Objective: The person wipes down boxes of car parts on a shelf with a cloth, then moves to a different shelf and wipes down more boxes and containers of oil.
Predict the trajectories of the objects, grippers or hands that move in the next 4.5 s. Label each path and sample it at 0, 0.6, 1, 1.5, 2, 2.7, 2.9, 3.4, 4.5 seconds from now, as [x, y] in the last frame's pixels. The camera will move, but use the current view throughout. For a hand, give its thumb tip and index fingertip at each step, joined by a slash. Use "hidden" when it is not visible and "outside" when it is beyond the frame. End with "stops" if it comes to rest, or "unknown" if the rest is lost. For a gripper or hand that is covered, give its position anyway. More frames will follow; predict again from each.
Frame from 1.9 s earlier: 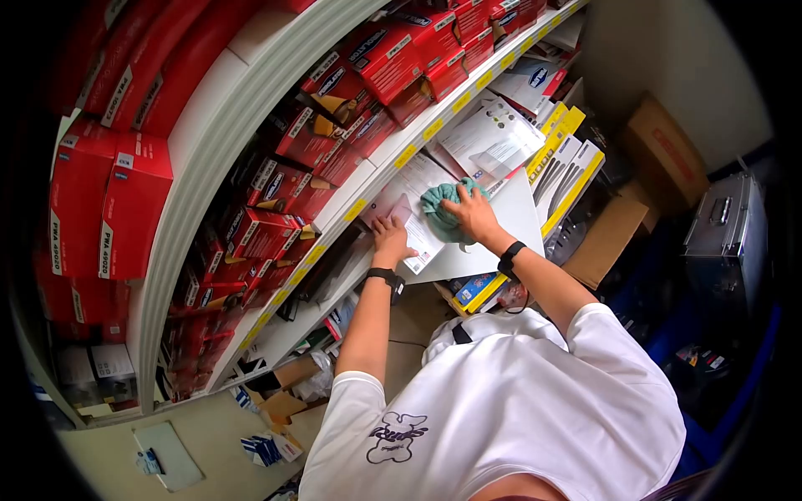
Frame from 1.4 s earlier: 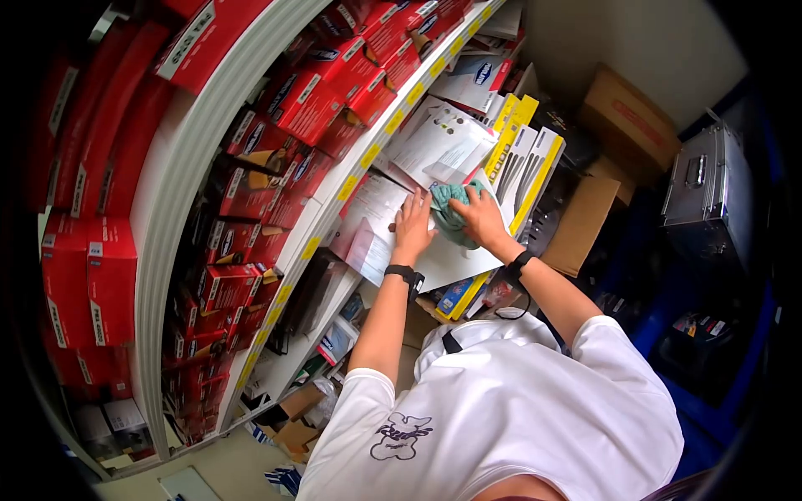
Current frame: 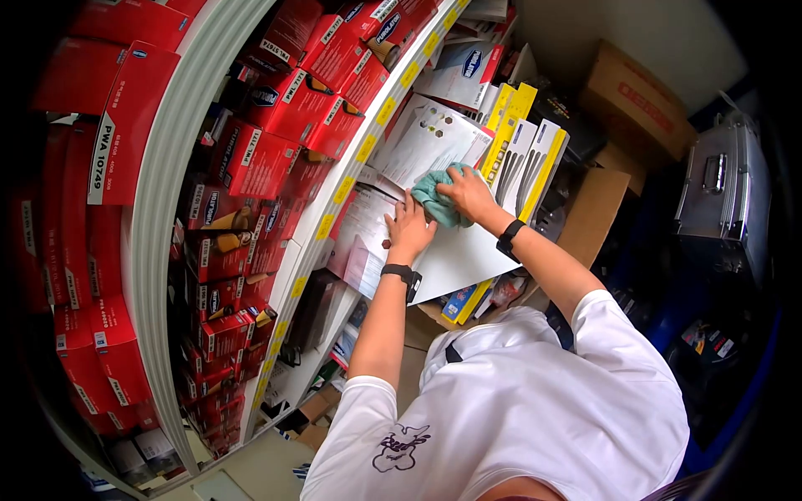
green cleaning cloth: [442, 195] [459, 171] [438, 209] [463, 181] [463, 246] [502, 233] [500, 216] [518, 160] [517, 184]
left hand: [434, 225]/[415, 196] [434, 224]/[415, 194] [435, 245]/[417, 199] [434, 239]/[416, 193] stops
right hand: [455, 196]/[440, 189] [471, 185]/[462, 156] [445, 231]/[441, 200] [467, 196]/[476, 169] [470, 264]/[465, 241] [512, 245]/[504, 224] [514, 230]/[509, 207] [535, 172]/[528, 152] [534, 198]/[526, 180]

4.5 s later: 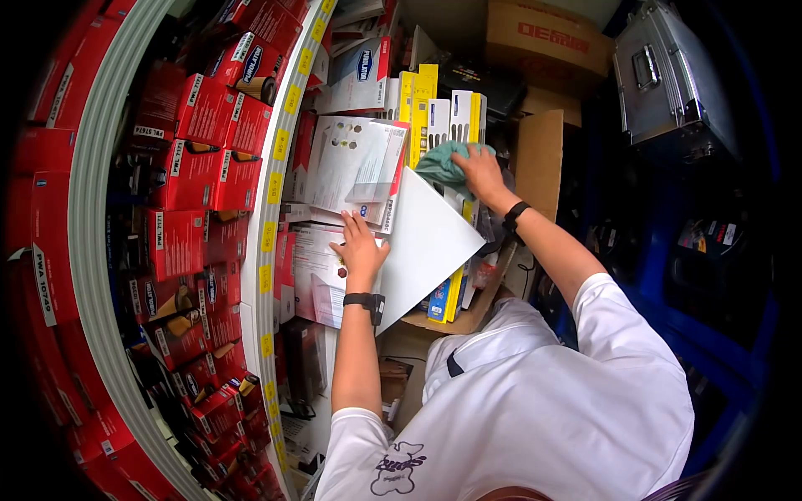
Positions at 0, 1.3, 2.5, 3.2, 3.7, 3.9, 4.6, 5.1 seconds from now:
green cleaning cloth: [447, 164] [439, 180] [262, 337] [268, 256] [267, 221] [273, 201] [284, 141] [288, 138]
left hand: [382, 246]/[352, 213] [378, 244]/[355, 221] [281, 351]/[259, 351] [276, 275]/[245, 261] [279, 244]/[250, 231] [281, 228]/[255, 211] [288, 167]/[265, 143] [287, 163]/[267, 139]
right hand: [470, 171]/[454, 157] [468, 193]/[453, 162] [281, 328]/[250, 344] [285, 245]/[249, 260] [291, 213]/[249, 220] [298, 196]/[255, 201] [306, 136]/[263, 132] [303, 133]/[265, 124]

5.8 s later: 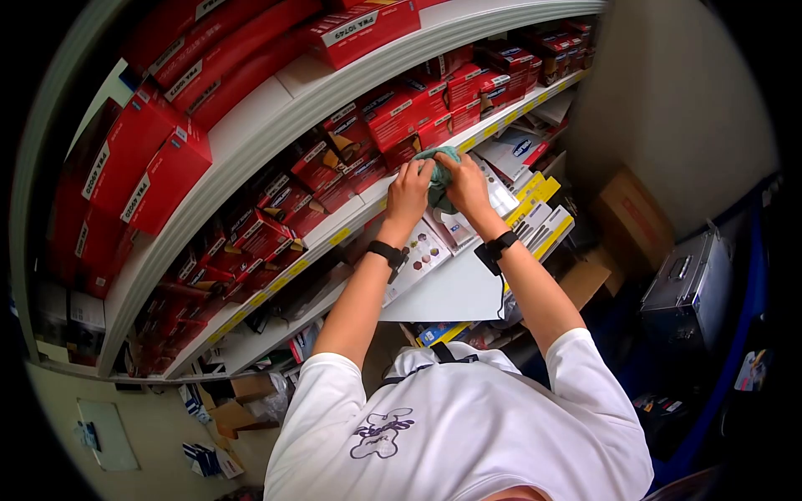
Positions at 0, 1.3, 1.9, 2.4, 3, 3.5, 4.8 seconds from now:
green cleaning cloth: [440, 174] [369, 227] [306, 284] [265, 317] [242, 318] [267, 298] [289, 283]
left hand: [421, 180]/[430, 162] [355, 237]/[363, 221] [301, 302]/[297, 285] [265, 332]/[256, 320] [248, 330]/[235, 321] [273, 314]/[260, 303] [289, 299]/[279, 285]
right hand: [452, 179]/[437, 155] [389, 235]/[371, 211] [327, 286]/[299, 273] [283, 322]/[255, 312] [258, 329]/[232, 315] [282, 307]/[257, 294] [301, 292]/[278, 278]

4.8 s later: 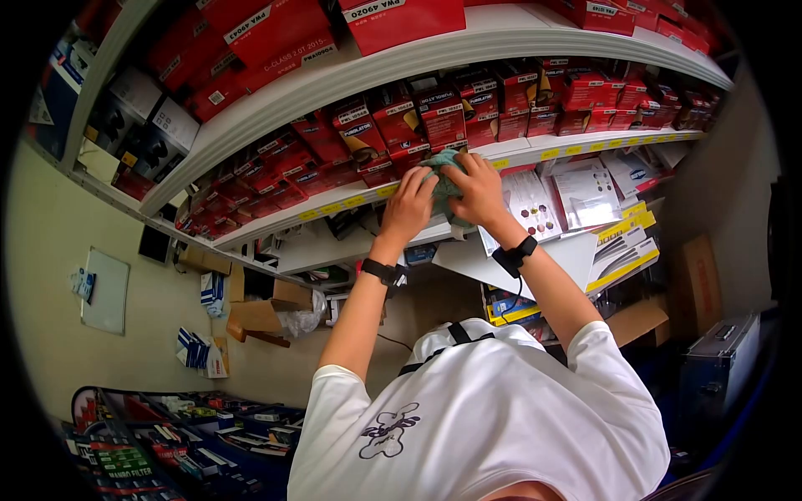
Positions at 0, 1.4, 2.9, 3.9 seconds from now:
green cleaning cloth: [446, 180] [493, 155] [544, 132] [526, 156]
left hand: [432, 198]/[434, 178] [472, 184]/[482, 157] [529, 155]/[543, 139] [509, 166]/[517, 149]
right hand: [454, 195]/[442, 169] [499, 159]/[487, 141] [545, 154]/[541, 129] [519, 177]/[522, 148]

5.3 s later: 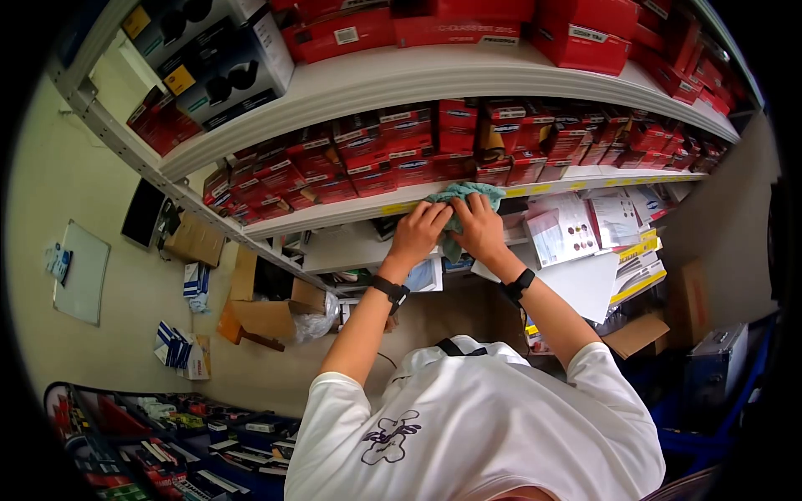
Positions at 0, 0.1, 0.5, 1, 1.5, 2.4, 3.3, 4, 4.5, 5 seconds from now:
green cleaning cloth: [462, 204] [448, 204] [389, 213] [323, 223] [309, 228] [300, 218] [227, 146] [334, 118] [445, 94] [535, 89]
left hand: [437, 224]/[449, 207] [422, 224]/[434, 207] [364, 230]/[374, 211] [298, 242]/[304, 221] [286, 246]/[287, 222] [295, 245]/[284, 223] [238, 167]/[208, 158] [333, 152]/[316, 134] [430, 127]/[424, 104] [525, 117]/[524, 100]
right hand: [455, 231]/[453, 201] [442, 232]/[438, 201] [387, 236]/[378, 204] [321, 247]/[307, 215] [306, 250]/[292, 221] [305, 242]/[283, 216] [230, 173]/[205, 160] [338, 142]/[318, 125] [451, 119]/[438, 98] [539, 114]/[538, 93]

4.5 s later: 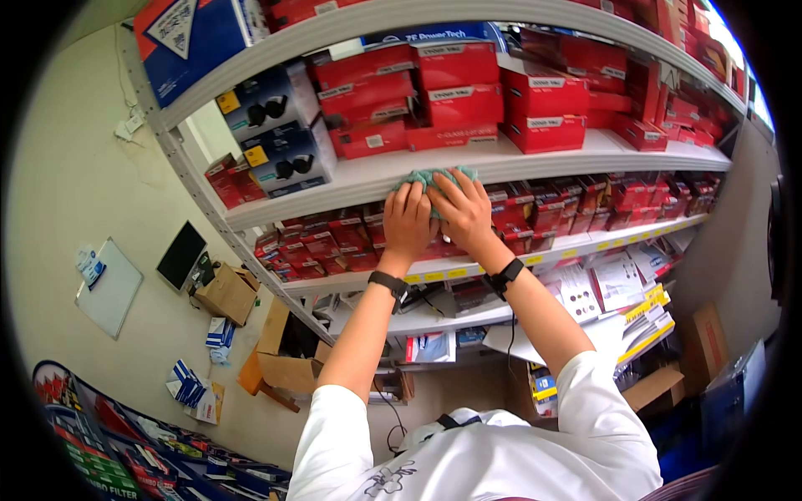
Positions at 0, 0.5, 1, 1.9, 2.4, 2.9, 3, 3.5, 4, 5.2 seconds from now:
green cleaning cloth: [440, 185] [507, 175] [569, 169] [527, 176] [463, 185] [398, 194] [394, 196] [412, 192] [423, 191] [264, 222]
left hand: [432, 211]/[426, 194] [503, 198]/[499, 184] [562, 188]/[563, 177] [518, 196]/[518, 186] [456, 207]/[453, 195] [397, 215]/[384, 204] [394, 216]/[380, 205] [411, 214]/[401, 204] [420, 212]/[413, 200] [269, 237]/[263, 228]
right hand: [443, 204]/[433, 189] [511, 194]/[506, 177] [570, 186]/[569, 171] [527, 192]/[527, 177] [463, 204]/[458, 186] [394, 213]/[386, 198] [389, 213]/[383, 199] [409, 210]/[404, 197] [422, 206]/[416, 193] [267, 236]/[257, 223]

